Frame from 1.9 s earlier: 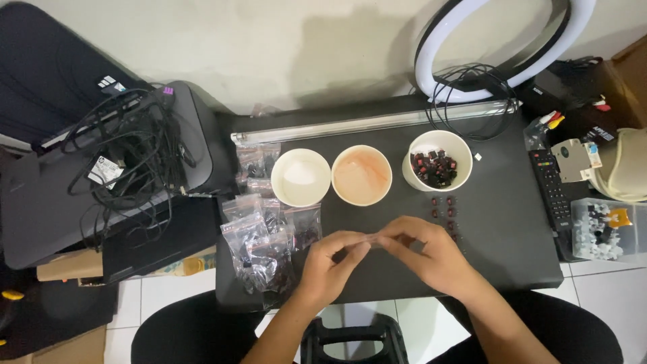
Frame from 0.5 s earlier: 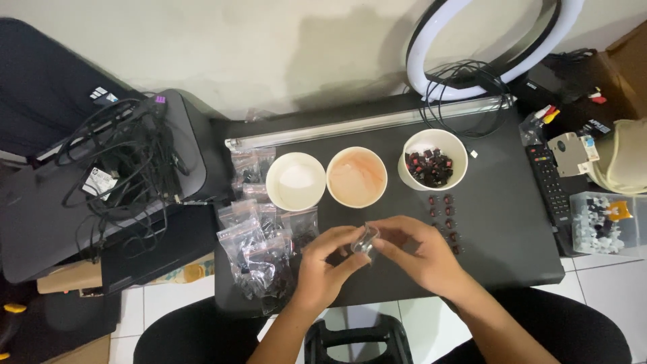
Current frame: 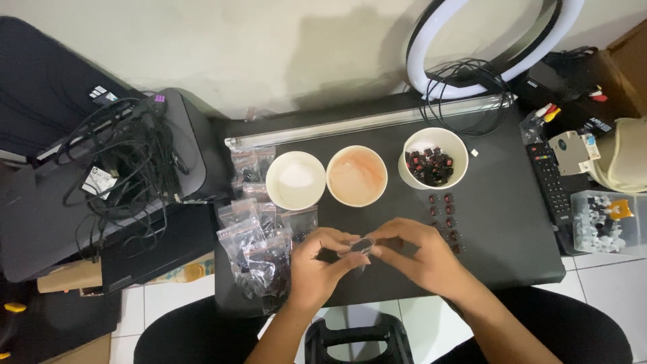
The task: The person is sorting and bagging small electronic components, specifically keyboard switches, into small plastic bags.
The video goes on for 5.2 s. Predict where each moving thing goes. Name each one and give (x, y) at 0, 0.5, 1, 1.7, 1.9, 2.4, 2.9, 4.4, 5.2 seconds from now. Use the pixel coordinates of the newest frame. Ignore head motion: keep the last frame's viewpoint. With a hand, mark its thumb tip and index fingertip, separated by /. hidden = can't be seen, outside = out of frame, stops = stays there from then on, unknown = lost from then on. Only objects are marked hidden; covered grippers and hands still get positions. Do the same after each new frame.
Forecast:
small clear zip bag: (361, 249) (362, 240) (365, 238) (381, 241) (382, 243) (381, 245) (370, 263) (370, 258) (398, 246)
left hand: (364, 257)/(346, 254) (366, 255)/(356, 230) (366, 251)/(361, 247) (371, 246)/(368, 243) (374, 245)/(369, 239) (375, 247)/(376, 239) (355, 232)/(361, 248) (384, 278)/(370, 240) (413, 265)/(397, 231)
right hand: (372, 251)/(365, 240) (377, 249)/(373, 242) (380, 249)/(372, 245) (394, 255)/(391, 233) (395, 255)/(391, 235) (393, 258)/(391, 237) (384, 273)/(375, 253) (396, 257)/(385, 242) (435, 201)/(443, 212)

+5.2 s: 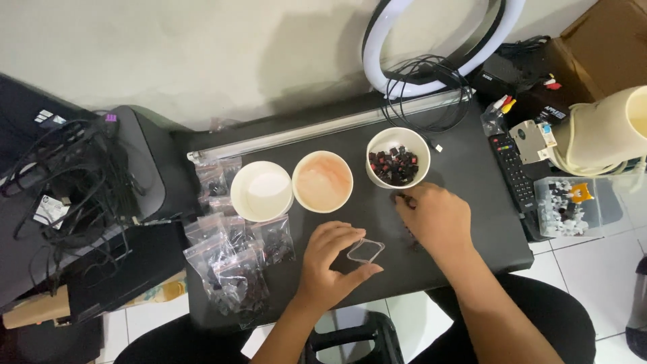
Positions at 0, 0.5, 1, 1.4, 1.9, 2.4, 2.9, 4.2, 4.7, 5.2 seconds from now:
small clear zip bag: (365, 251) (363, 245) (360, 243) (361, 243) (358, 243) (355, 243) stops
black and red keyboard switch: (400, 198) (386, 222) (362, 244) (351, 247) hidden hidden hidden hidden hidden hidden
black and red keyboard switch: (410, 198) (410, 198) (410, 198) (413, 197) (416, 197) (397, 213) (358, 242) hidden hidden hidden
black and red keyboard switch: (395, 212) (395, 212) (395, 212) (395, 212) (395, 212) hidden hidden (375, 225) (350, 239) hidden
left hand: (380, 268)/(363, 235) (379, 266)/(360, 227) (377, 263)/(359, 225) (377, 265)/(359, 225) (372, 263)/(355, 224) (371, 262)/(352, 222) (369, 264)/(349, 223) (370, 262)/(353, 224) (368, 261)/(351, 224) (366, 259)/(349, 224)
right hand: (403, 199)/(412, 210) (389, 232)/(382, 221) (369, 253)/(361, 239) (377, 234)/(377, 238) (418, 200)/(425, 201) (401, 217)/(404, 210) (371, 250)/(359, 237) (382, 227)/(376, 218) (364, 248)/(350, 228) (373, 231)/(363, 224)

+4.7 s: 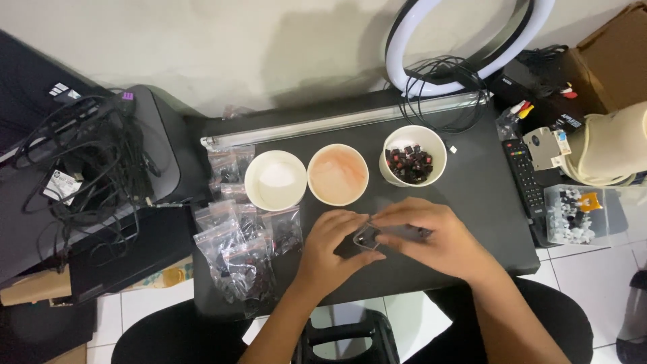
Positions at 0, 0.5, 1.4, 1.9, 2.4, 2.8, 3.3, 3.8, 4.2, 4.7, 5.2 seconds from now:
black and red keyboard switch: hidden hidden (411, 216) (383, 226) hidden hidden hidden hidden hidden hidden hidden
black and red keyboard switch: (417, 222) (417, 222) (417, 222) (417, 222) (417, 222) (417, 222) (411, 224) (394, 215) hidden hidden hidden
right hand: (382, 242)/(370, 222) (391, 226)/(382, 219) (415, 222)/(414, 213) (391, 230)/(387, 220) (400, 221)/(393, 217) (435, 217)/(430, 213) (416, 227)/(419, 220) (401, 224)/(403, 210) (390, 236)/(380, 221) (418, 213)/(412, 210) (425, 222)/(424, 220)

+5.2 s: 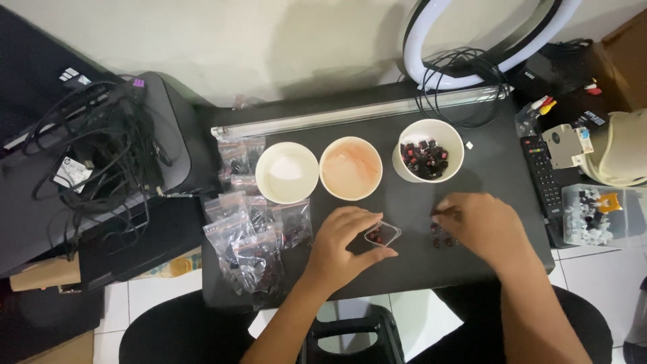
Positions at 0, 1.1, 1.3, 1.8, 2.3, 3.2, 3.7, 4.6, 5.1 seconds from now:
black and red keyboard switch: (436, 230) hidden hidden (433, 228) (409, 213) hidden hidden hidden hidden
black and red keyboard switch: (449, 229) (449, 229) hidden hidden hidden hidden (443, 230) (388, 233) hidden
right hand: (439, 219)/(438, 217) (410, 224)/(402, 215) (430, 219)/(422, 205) (439, 232)/(440, 225) (415, 216)/(407, 208) (406, 226)/(403, 220) (446, 230)/(456, 234) (398, 240)/(392, 230) (414, 219)/(414, 210)

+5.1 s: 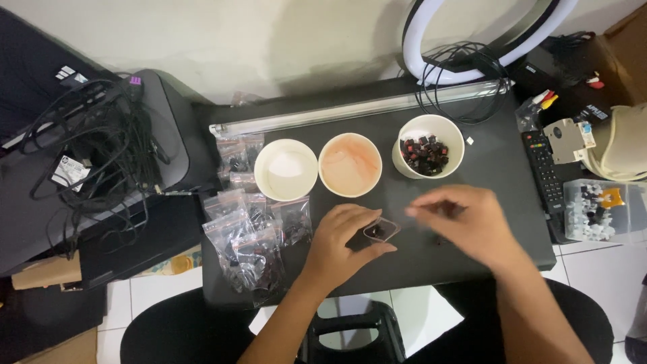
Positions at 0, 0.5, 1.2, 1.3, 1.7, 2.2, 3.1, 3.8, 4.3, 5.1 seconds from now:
black and red keyboard switch: (440, 240) (435, 241) (394, 221) (389, 225) hidden hidden hidden hidden hidden hidden
black and red keyboard switch: hidden hidden hidden hidden hidden (447, 235) (408, 216) (379, 230) hidden hidden
left hand: (393, 249)/(381, 212) (393, 248)/(381, 211) (393, 249)/(379, 210) (393, 247)/(380, 213) (393, 249)/(381, 211) (393, 249)/(381, 212) (394, 249)/(381, 211) (392, 246)/(380, 212) (391, 247)/(380, 211) (379, 231)/(374, 211)
right hand: (414, 216)/(413, 207) (438, 250)/(440, 240) (405, 227)/(396, 218) (402, 229)/(392, 219) (407, 226)/(396, 219) (450, 239)/(454, 232) (415, 228)/(404, 203) (389, 243)/(380, 229) (407, 232)/(392, 219) (400, 228)/(389, 218)

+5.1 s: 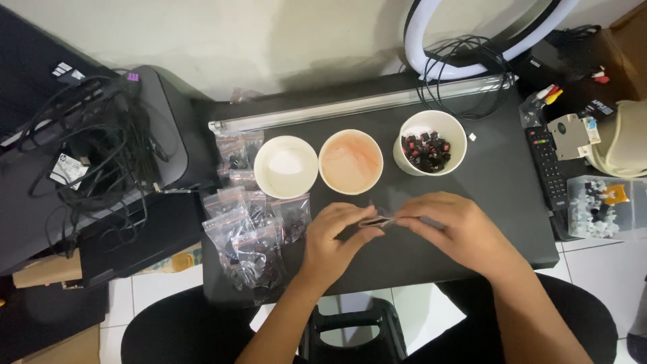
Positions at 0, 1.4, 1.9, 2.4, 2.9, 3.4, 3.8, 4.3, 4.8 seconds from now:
left hand: (380, 228)/(375, 208) (384, 235)/(366, 203) (381, 227)/(368, 200) (376, 226)/(367, 209) (376, 221)/(369, 220) (374, 220)/(371, 223) (380, 225)/(372, 211) (372, 222)/(372, 218) (362, 220)/(356, 205)
right hand: (402, 225)/(391, 215) (390, 241)/(385, 215) (398, 222)/(391, 215) (401, 220)/(393, 217) (391, 222)/(381, 217) (386, 228)/(379, 220) (393, 221)/(384, 216) (389, 223)/(382, 217) (371, 239)/(365, 217)

